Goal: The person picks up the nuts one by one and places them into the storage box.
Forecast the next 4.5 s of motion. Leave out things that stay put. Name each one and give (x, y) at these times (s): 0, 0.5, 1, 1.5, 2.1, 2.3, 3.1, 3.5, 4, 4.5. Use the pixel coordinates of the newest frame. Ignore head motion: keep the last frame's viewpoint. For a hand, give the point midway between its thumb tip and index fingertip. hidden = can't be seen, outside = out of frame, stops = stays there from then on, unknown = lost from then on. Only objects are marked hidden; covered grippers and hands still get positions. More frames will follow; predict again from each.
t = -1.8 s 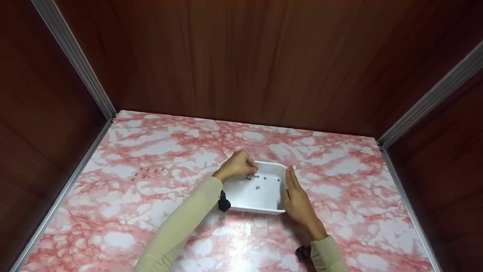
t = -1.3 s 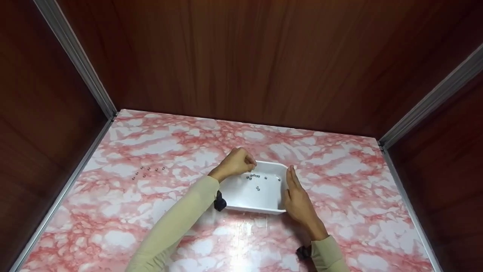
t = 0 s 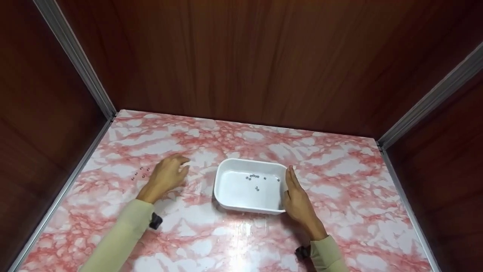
left hand: (193, 161) (174, 165) (166, 171) (165, 173) (167, 171) (167, 171) (167, 172) (172, 175) (173, 177) (192, 167)

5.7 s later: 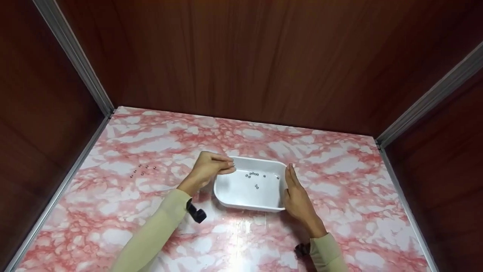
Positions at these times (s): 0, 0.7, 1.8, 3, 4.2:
small metal nut: (234, 166) (254, 166) (256, 168) (261, 181) (261, 181)
left hand: (236, 160) (258, 162) (261, 165) (237, 154) (170, 166)

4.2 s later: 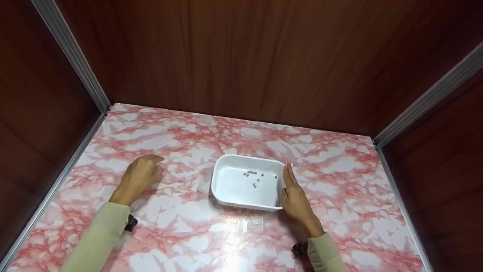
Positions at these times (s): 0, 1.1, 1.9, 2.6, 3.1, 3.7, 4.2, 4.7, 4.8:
small metal nut: hidden hidden hidden (172, 162) (191, 163) (217, 165) (233, 165) (248, 167) (251, 167)
left hand: (167, 164) (155, 170) (155, 169) (175, 164) (197, 159) (221, 160) (238, 160) (252, 164) (255, 164)

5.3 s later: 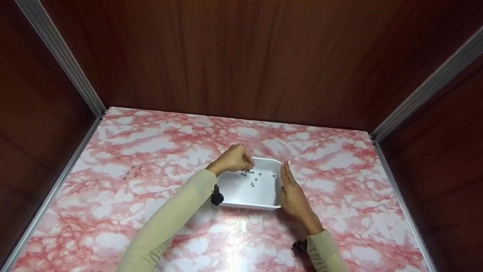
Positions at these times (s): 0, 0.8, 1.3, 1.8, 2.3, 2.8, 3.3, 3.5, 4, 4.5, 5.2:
left hand: (256, 164) (256, 165) (251, 158) (222, 153) (185, 155) (149, 167) (132, 178) (133, 179) (130, 181) stops

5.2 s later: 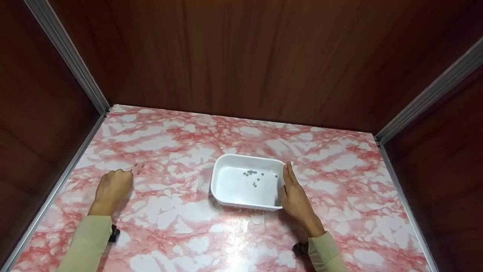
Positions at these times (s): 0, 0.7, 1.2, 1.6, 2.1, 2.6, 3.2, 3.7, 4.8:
small metal nut: hidden hidden hidden (151, 174) (174, 171) (195, 168) (222, 167) (236, 164) (255, 168)
left hand: (131, 180) (134, 181) (140, 180) (156, 171) (176, 166) (197, 163) (226, 163) (241, 160) (260, 164)

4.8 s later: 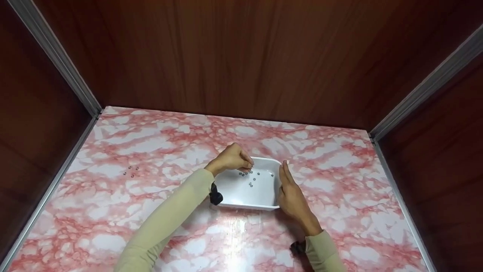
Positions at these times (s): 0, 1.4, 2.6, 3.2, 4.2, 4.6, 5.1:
left hand: (256, 164) (252, 163) (163, 160) (139, 173) (138, 182) stops

